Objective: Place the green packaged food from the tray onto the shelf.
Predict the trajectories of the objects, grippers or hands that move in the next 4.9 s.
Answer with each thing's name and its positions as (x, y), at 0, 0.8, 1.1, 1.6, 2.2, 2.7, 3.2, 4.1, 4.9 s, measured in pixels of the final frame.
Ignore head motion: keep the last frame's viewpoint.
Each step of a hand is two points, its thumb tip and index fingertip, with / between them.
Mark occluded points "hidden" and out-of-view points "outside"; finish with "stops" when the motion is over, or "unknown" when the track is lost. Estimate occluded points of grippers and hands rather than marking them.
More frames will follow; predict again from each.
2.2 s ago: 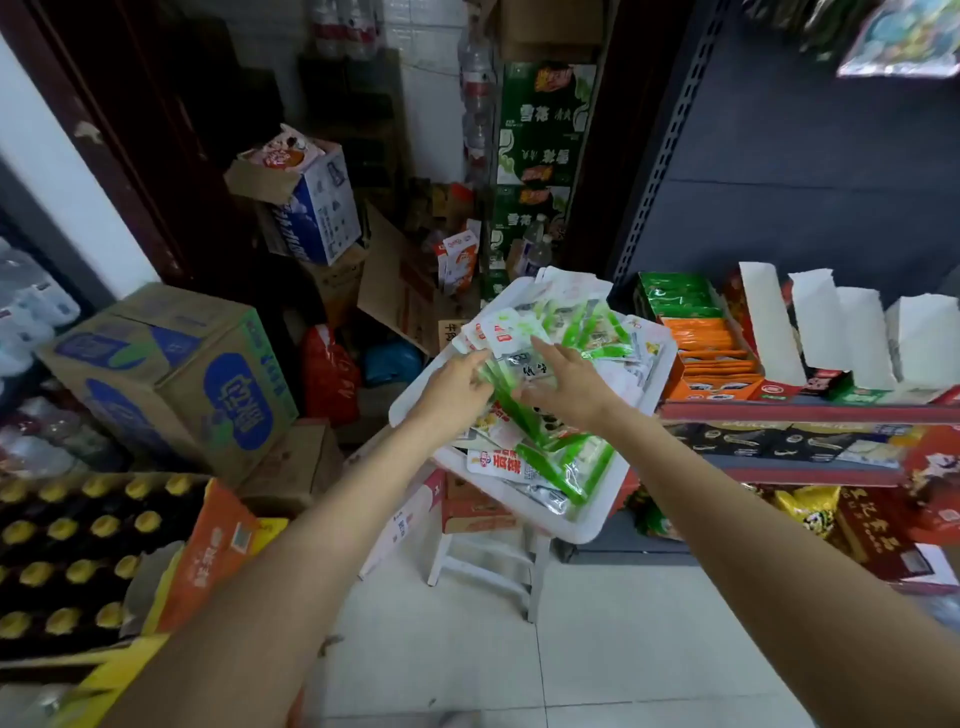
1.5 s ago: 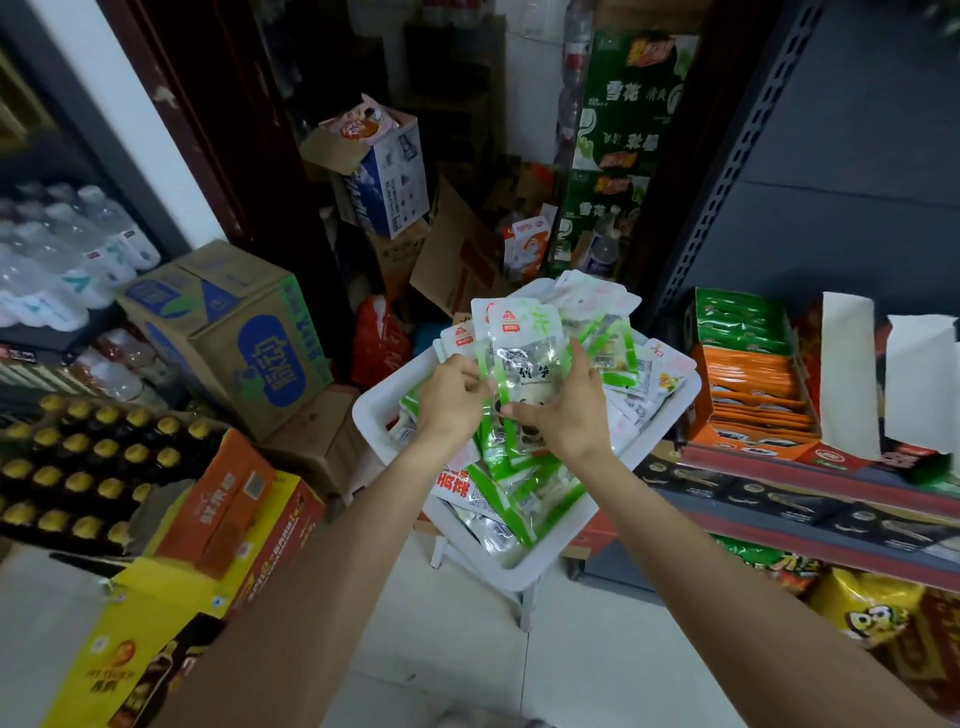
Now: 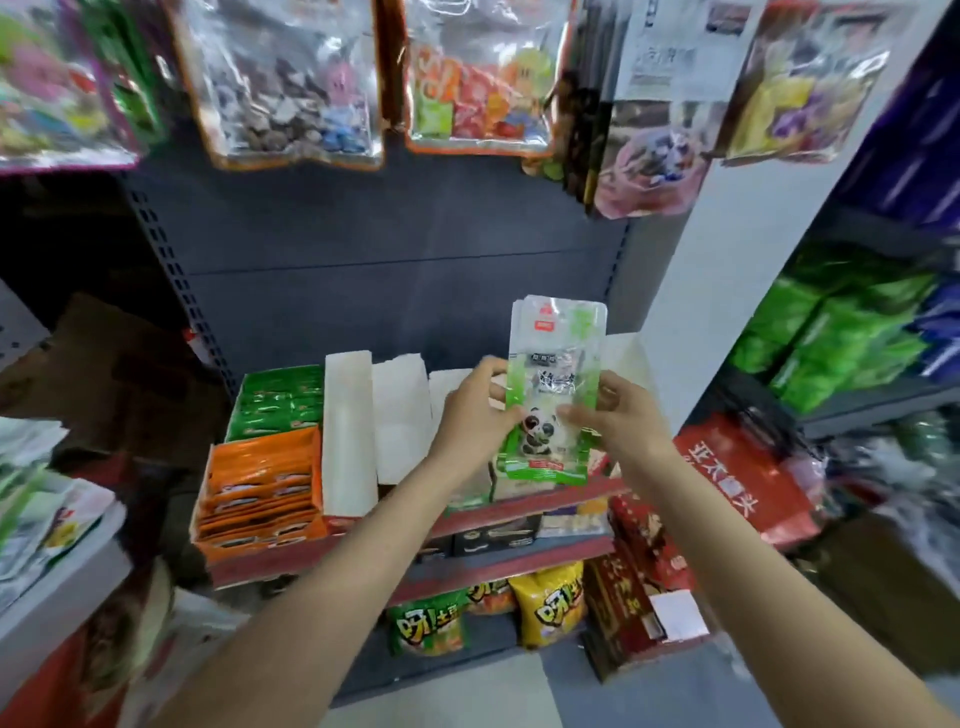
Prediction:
first bunch of green panda snack packets: (552, 390) (614, 343) (601, 372) (600, 383) (618, 376) stops
left hand: (528, 402)/(519, 375) (605, 354)/(604, 335) (605, 341)/(604, 333) (604, 343)/(609, 334) (564, 328)/(563, 330) (171, 452)/(181, 444) outside outside outside
right hand: (557, 412)/(563, 387) (650, 342)/(646, 333) (634, 358)/(638, 354) (637, 336)/(626, 331) (588, 339)/(573, 336) (253, 430)/(235, 426) (4, 491)/(17, 438) outside outside

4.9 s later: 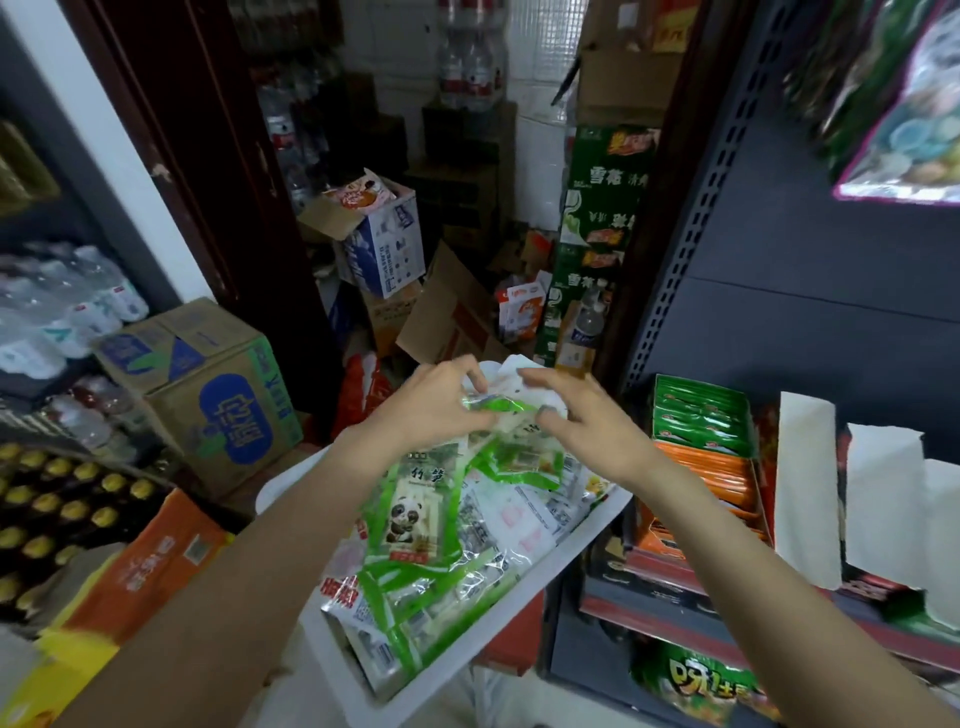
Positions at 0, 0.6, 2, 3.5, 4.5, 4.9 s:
second bunch of green panda snack packets: (514, 420) (494, 420) outside outside outside outside
left hand: (506, 414)/(488, 392) (443, 494)/(388, 450) outside outside outside (701, 535)/(723, 538)
right hand: (528, 412)/(515, 367) (501, 420)/(496, 413) outside outside outside (808, 541)/(773, 502)

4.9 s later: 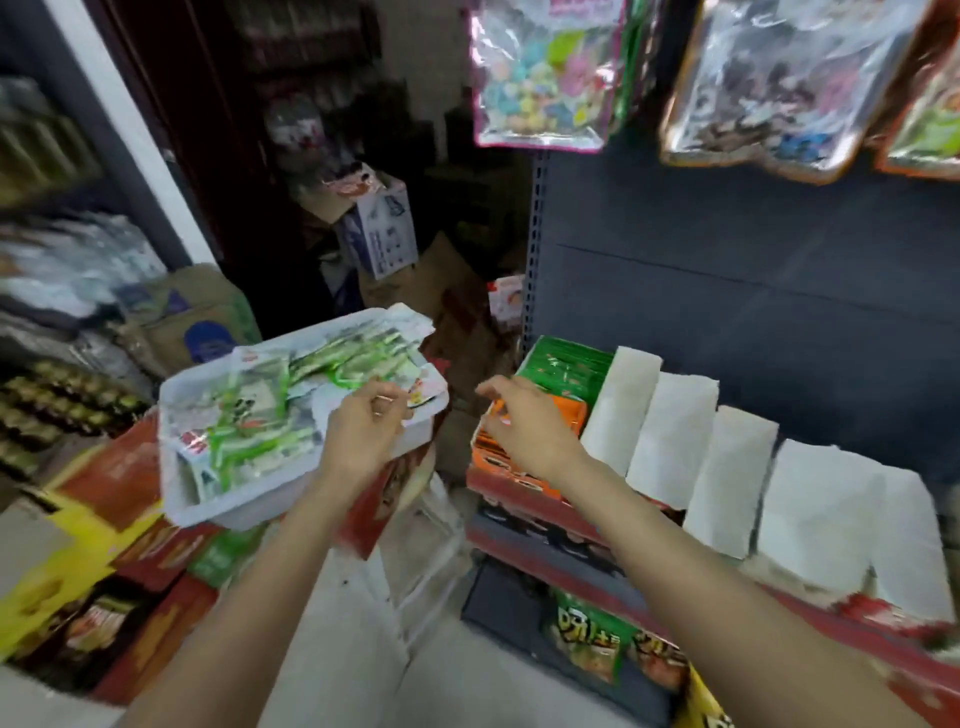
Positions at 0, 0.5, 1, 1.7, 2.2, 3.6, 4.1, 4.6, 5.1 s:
third bunch of green panda snack packets: (258, 390) (258, 390) (230, 364) (246, 350) (280, 342) (841, 503) outside outside outside
left hand: (400, 401)/(410, 403) (260, 376)/(236, 369) (243, 363)/(222, 365) (258, 342)/(253, 337) (277, 328)/(286, 321) (805, 483)/(780, 458) outside outside outside
right hand: (487, 417)/(476, 390) (331, 357)/(339, 332) (319, 336)/(333, 338) (357, 349)/(349, 359) (340, 329)/(357, 298) (859, 512)/(929, 470) outside outside outside

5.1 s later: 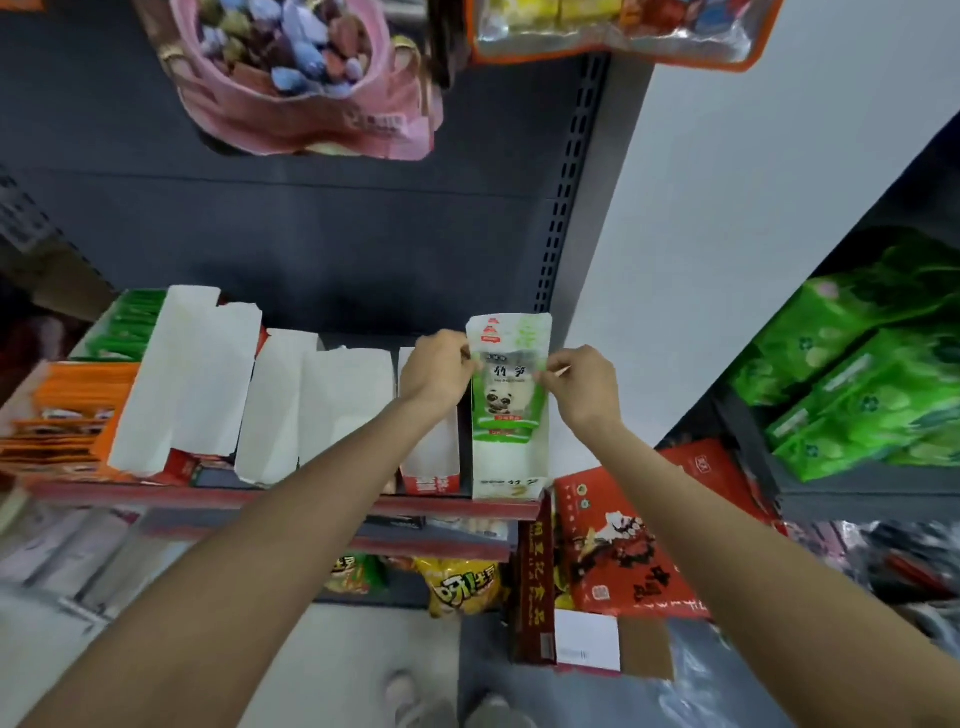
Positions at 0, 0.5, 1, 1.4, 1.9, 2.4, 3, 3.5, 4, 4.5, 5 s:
third bunch of green panda snack packets: (507, 375) (506, 404) (507, 401) (521, 368) stops
left hand: (476, 359)/(471, 363) (474, 351)/(476, 346) (475, 330)/(481, 313) (268, 337)/(281, 327) outside outside outside outside outside outside outside
right hand: (544, 373)/(546, 383) (544, 366)/(543, 361) (538, 347)/(533, 325) (338, 341)/(323, 324) outside outside outside outside outside outside outside

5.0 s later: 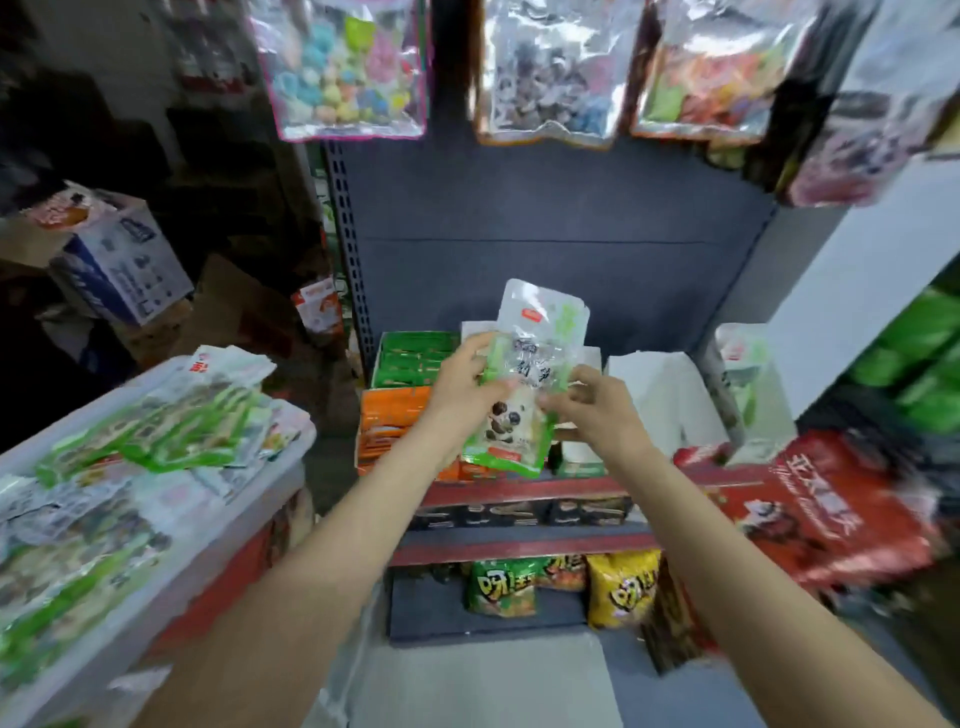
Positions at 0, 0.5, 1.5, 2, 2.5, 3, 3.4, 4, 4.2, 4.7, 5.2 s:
fourth bunch of green panda snack packets: (526, 378) (732, 359) (751, 395) (765, 391) (758, 386) stops
fifth bunch of green panda snack packets: hidden hidden hidden hidden (222, 413) (222, 413) (222, 413) (200, 413) (179, 405) (183, 382) (440, 380)
left hand: (516, 387)/(506, 343) (727, 351)/(710, 351) (753, 348)/(748, 347) (747, 335)/(746, 328) (552, 357)/(552, 349) (215, 426)/(218, 417) (181, 412)/(160, 388) (154, 431)/(129, 405) (141, 414)/(105, 399) (195, 361)/(195, 345) (436, 365)/(423, 349)
right hand: (533, 399)/(541, 390) (753, 369)/(768, 374) (783, 374)/(790, 375) (783, 343)/(774, 328) (589, 353)/(574, 346) (293, 409)/(285, 392) (247, 364)/(250, 344) (255, 376)/(267, 369) (239, 354)/(247, 354) (252, 337)/(242, 334) (452, 370)/(447, 367)

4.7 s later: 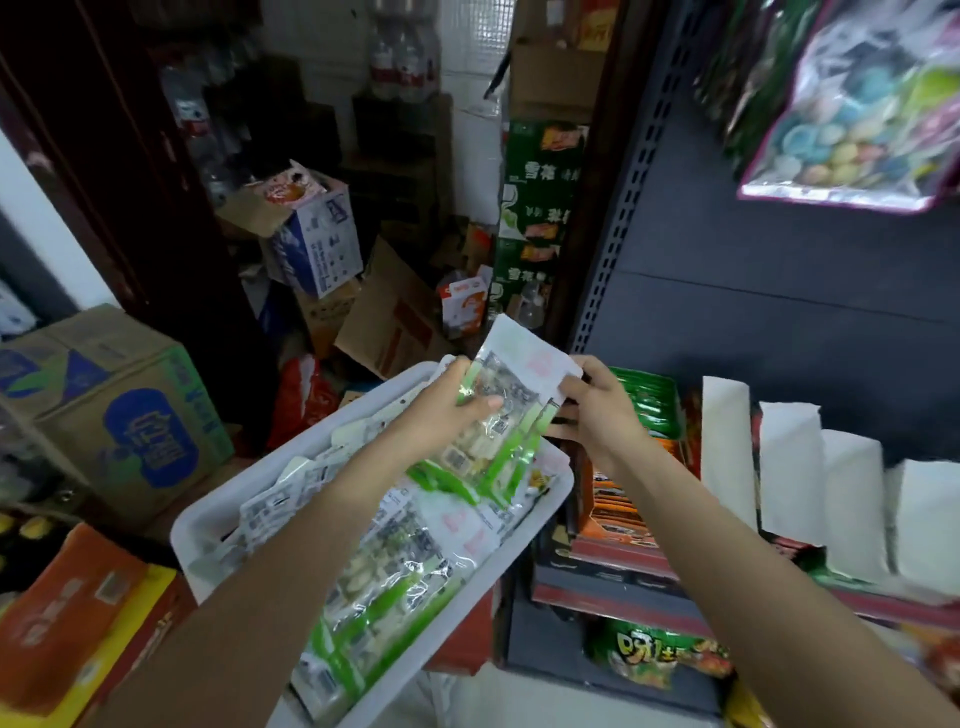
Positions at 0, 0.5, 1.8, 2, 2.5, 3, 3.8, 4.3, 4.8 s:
fifth bunch of green panda snack packets: (495, 413) (790, 478) outside outside outside outside outside outside hidden
left hand: (508, 394)/(489, 369) (773, 455)/(749, 429) outside outside outside outside outside (817, 489)/(820, 489) (496, 468)/(485, 450)
right hand: (558, 376)/(551, 372) (798, 467)/(799, 465) outside outside outside outside outside (893, 494)/(853, 473) (577, 470)/(557, 436)

